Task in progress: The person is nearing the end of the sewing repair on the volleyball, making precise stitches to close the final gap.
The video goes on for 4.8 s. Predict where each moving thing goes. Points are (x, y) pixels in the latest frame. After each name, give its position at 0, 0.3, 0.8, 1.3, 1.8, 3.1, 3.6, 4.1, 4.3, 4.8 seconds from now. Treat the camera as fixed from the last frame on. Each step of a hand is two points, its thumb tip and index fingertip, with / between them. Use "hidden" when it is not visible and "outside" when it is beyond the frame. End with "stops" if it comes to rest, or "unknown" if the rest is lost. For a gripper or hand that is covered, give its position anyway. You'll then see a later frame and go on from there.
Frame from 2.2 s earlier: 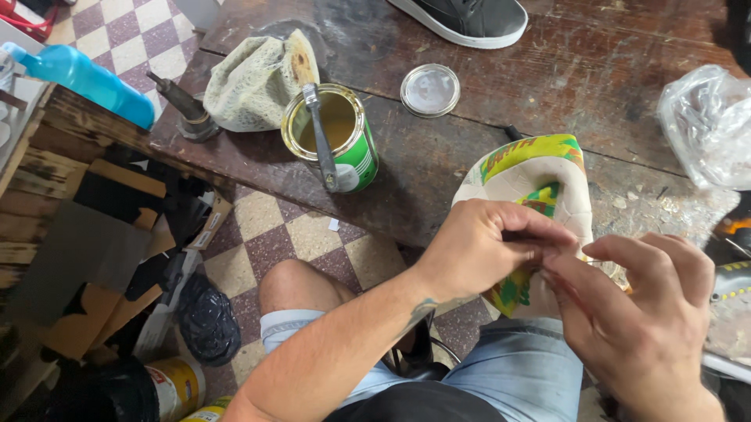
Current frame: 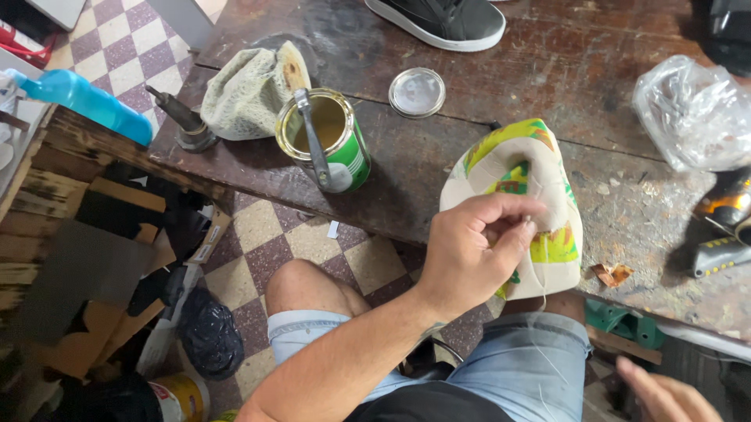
deflated white, yellow and green volleyball: (519, 197) (520, 201) (509, 197) (503, 197) (501, 199) (506, 200) (506, 199) (508, 203) (507, 203) (516, 207)
sewing needle with white thread: (537, 287) (572, 263) (561, 247) (559, 244) (556, 241) (565, 234) (562, 234) (559, 242) (557, 246) (574, 236)
left hand: (530, 227)/(541, 211) (537, 227)/(537, 216) (529, 226)/(534, 217) (530, 226)/(534, 217) (529, 227)/(534, 218) (528, 231)/(536, 220) (534, 235)/(537, 224) (540, 240)/(542, 235) (536, 238)/(538, 232) (541, 235)/(529, 224)
right hand: (642, 411)/(621, 353) (601, 280)/(592, 272) (586, 257)/(583, 251) (587, 256)/(579, 247) (587, 254)/(565, 246) (611, 221)/(578, 221) (589, 216)/(573, 222) (576, 230)/(557, 232) (586, 248)/(561, 239) (608, 218)/(599, 227)

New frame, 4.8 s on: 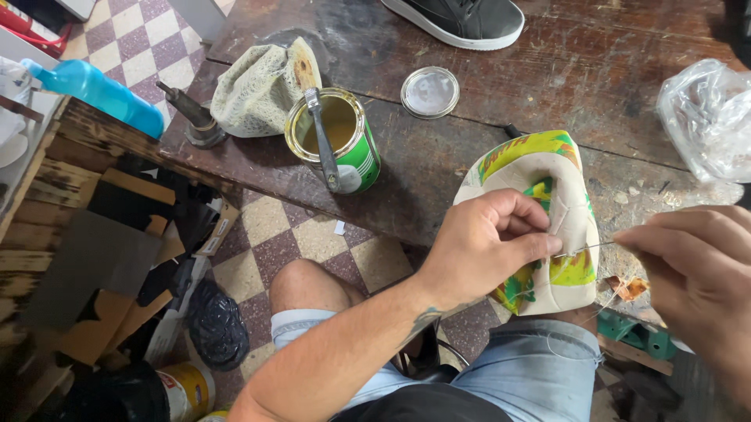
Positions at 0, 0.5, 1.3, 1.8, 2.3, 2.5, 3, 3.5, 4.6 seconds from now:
deflated white, yellow and green volleyball: (533, 216) (536, 217) (550, 212) (523, 172) (533, 171) (533, 173) (543, 167) (561, 175) (556, 177)
sewing needle with white thread: (593, 246) (570, 253) (539, 329) (530, 336) (521, 343) (518, 345) (546, 220) (543, 253) (542, 254)
left hand: (559, 246)/(546, 233) (565, 243)/(546, 233) (552, 191)/(539, 198) (523, 158)/(516, 168) (532, 164)/(523, 173) (532, 169)/(520, 179) (565, 175)/(527, 177) (576, 174)/(534, 189) (576, 177)/(545, 190)
right hand: (630, 229)/(620, 238) (599, 248)/(585, 242) outside unknown

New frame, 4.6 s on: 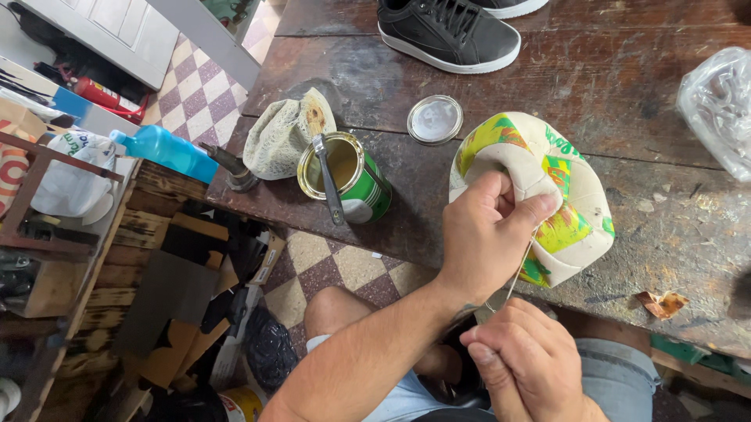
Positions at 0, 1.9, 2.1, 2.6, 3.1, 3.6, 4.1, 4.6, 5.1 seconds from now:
deflated white, yellow and green volleyball: (534, 197) (508, 207) (503, 209) (496, 209) stops
sewing needle with white thread: (516, 275) (688, 293) (603, 246) (568, 239) (568, 240) (564, 240) (569, 239) (560, 241) (568, 241)
left hand: (551, 196)/(527, 210) (519, 248)/(533, 221) (527, 257)/(526, 219) (525, 255)/(521, 220) stops
right hand: (475, 348)/(466, 342) (718, 307)/(688, 251) (632, 254)/(616, 254) (629, 241)/(582, 231) (644, 250)/(583, 232) (644, 246)/(581, 232) (644, 248)/(590, 232) (623, 263)/(574, 236) (600, 229)/(578, 233)

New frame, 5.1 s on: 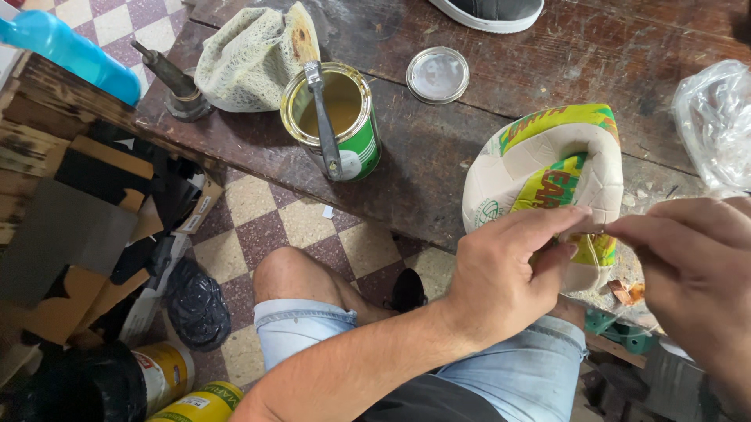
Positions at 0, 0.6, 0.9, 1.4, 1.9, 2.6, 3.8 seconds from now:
deflated white, yellow and green volleyball: (546, 192) (554, 191) (556, 193) (555, 194) (560, 194) (563, 197) (569, 198)
sewing needle with white thread: (596, 232) (610, 231) (606, 231) (599, 234) (597, 239) (595, 245) (604, 248)
left hand: (562, 245)/(582, 211) (568, 238)/(593, 212) (575, 240)/(592, 214) (568, 242)/(588, 216) (570, 241)/(588, 216) (580, 249)/(597, 224) (577, 266)/(618, 234)
right hand: (631, 224)/(613, 226) (644, 225)/(625, 223) (630, 226)/(621, 222) (612, 234)/(607, 223) (621, 238)/(621, 229) (600, 248)/(589, 236) (636, 248)/(631, 246)

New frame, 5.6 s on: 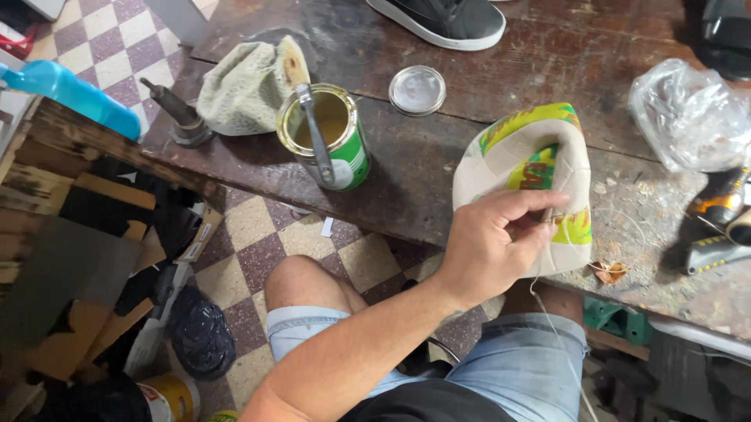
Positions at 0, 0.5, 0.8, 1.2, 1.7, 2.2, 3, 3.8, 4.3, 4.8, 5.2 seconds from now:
left hand: (547, 223)/(559, 195) (538, 217)/(556, 199) (542, 217)/(557, 199) (543, 217)/(560, 200) (546, 220)/(562, 201) (544, 219)/(563, 202) (546, 222)/(562, 205) stops

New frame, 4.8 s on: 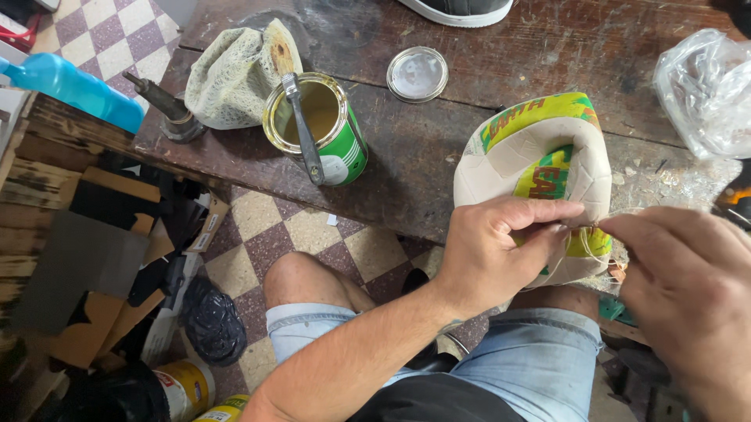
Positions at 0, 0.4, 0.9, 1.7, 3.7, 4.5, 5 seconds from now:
deflated white, yellow and green volleyball: (535, 185) (536, 186) (537, 189) (536, 186) (557, 191) (560, 197) (556, 204)
sewing needle with white thread: (589, 227) (589, 228) (586, 237) (592, 230) (540, 322) (559, 289) (549, 298)
left hand: (562, 228)/(577, 209) (561, 228)/(577, 211) (564, 235)/(583, 217) (563, 247)/(579, 212) (579, 233)/(600, 198) (543, 238)/(604, 218) (552, 230)/(588, 203)
right hand: (632, 234)/(605, 223) (647, 237)/(605, 221) (608, 234)/(594, 232) (649, 234)/(613, 223) outside/(623, 409) (558, 313)/(544, 308) (508, 394)/(499, 385)

